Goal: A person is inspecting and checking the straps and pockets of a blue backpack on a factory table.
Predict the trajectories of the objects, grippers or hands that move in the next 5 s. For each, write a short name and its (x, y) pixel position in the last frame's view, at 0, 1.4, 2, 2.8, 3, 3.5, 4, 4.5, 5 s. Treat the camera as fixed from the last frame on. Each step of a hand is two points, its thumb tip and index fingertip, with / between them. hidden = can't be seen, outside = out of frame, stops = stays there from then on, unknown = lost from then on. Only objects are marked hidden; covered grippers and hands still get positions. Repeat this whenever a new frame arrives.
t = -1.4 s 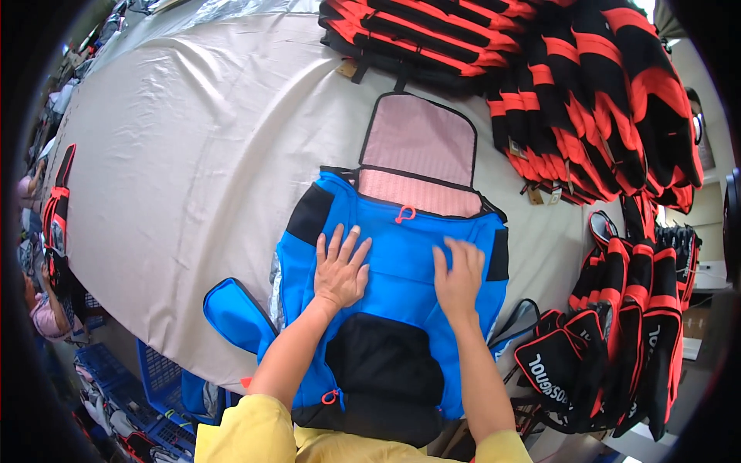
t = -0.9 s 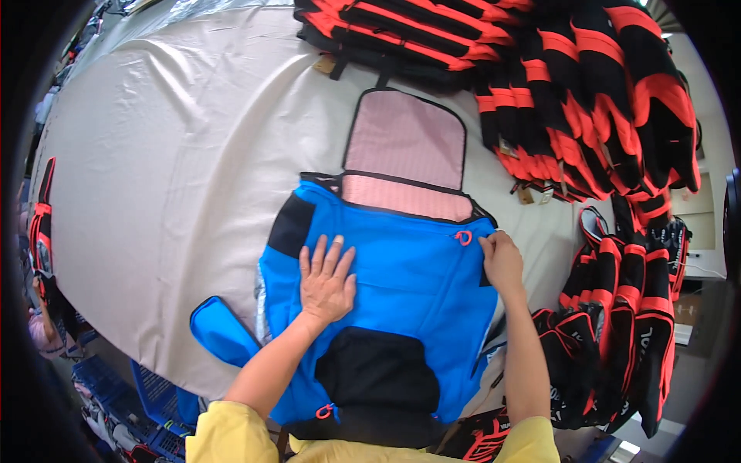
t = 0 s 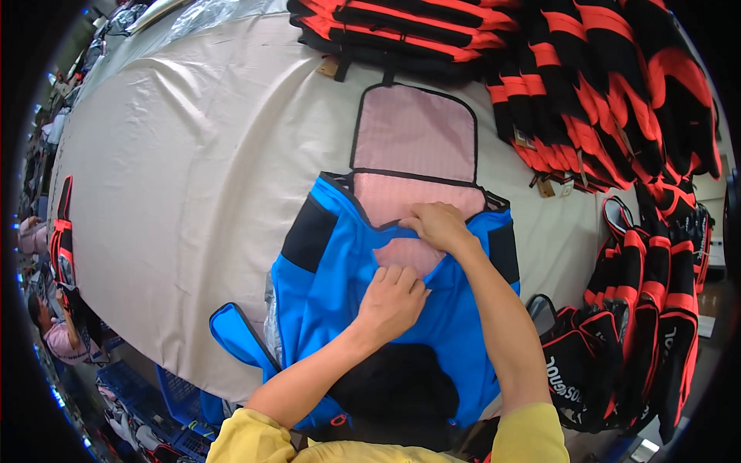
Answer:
blue backpack with pink lining: (394, 303) (402, 328) (398, 337) (397, 354) (396, 353) (405, 353) (406, 353) (405, 355) (395, 351)
left hand: (427, 296)/(418, 291) (382, 360)/(361, 362) (374, 367)/(359, 363) (337, 371)/(336, 365) (336, 369)/(335, 363) (339, 372)/(337, 366) (336, 372)/(337, 363) (338, 374)/(342, 366) (336, 397)/(341, 382)
right hand: (402, 223)/(416, 221) (404, 365)/(420, 368) (411, 372)/(428, 371) (457, 387)/(463, 377) (457, 387)/(461, 379) (456, 391)/(461, 382) (489, 370)/(490, 364) (496, 368)/(502, 359) (462, 392)/(462, 381)

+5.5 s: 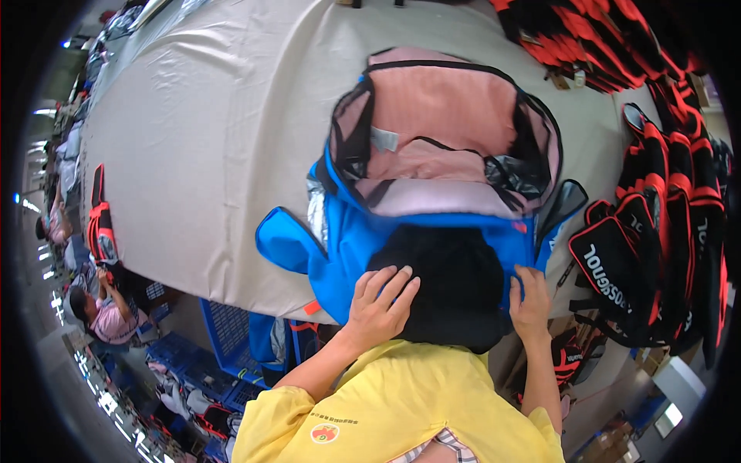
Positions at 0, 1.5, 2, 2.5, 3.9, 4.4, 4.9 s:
blue backpack with pink lining: (431, 220) (424, 216) (423, 216) (424, 206) (416, 198) stops
small black thread snips: (565, 275) (567, 265) (440, 202) (461, 209) (432, 187) (425, 199) (424, 199)
left hand: (405, 297)/(417, 279) (395, 244)/(405, 235) (395, 240)/(406, 231) (408, 216)/(416, 222) (397, 194)/(401, 200) (396, 194)/(406, 198) (398, 193)/(411, 193)
right hand: (515, 282)/(518, 266) (558, 264)/(562, 262) (424, 207)/(442, 219) (436, 209)/(439, 219) (426, 199)/(428, 168) (428, 209)/(425, 187) (428, 208)/(424, 187)

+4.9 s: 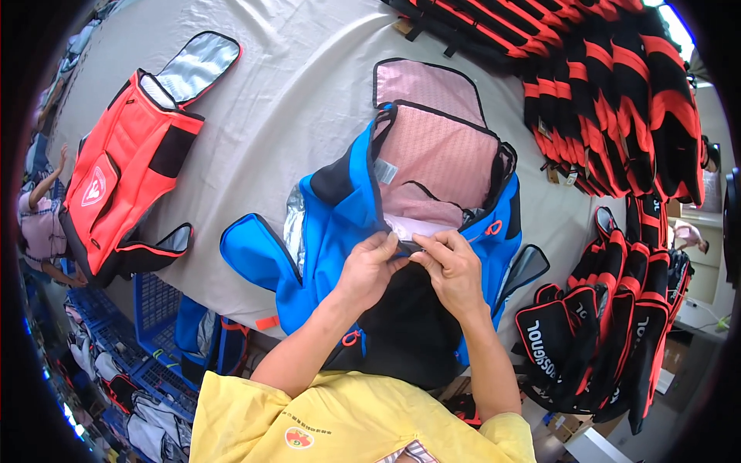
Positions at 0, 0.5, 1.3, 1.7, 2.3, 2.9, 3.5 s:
blue backpack with pink lining: (403, 243) (404, 243) (414, 248) (419, 259) (431, 258) (410, 265) (402, 253)
small black thread snips: (412, 245) (413, 242) (570, 402) (497, 336) stops
left hand: (391, 233)/(403, 237) (391, 228)/(405, 230) (389, 220)/(394, 193) (311, 312)/(307, 302) (322, 368)/(317, 358) (303, 301)/(309, 300) (321, 304)/(320, 299)
right hand: (415, 256)/(419, 236) (415, 253)/(420, 233) (566, 401)/(578, 395) (492, 350)/(498, 344) (423, 291)/(435, 266) (407, 342)/(393, 332) (402, 326)/(397, 321)

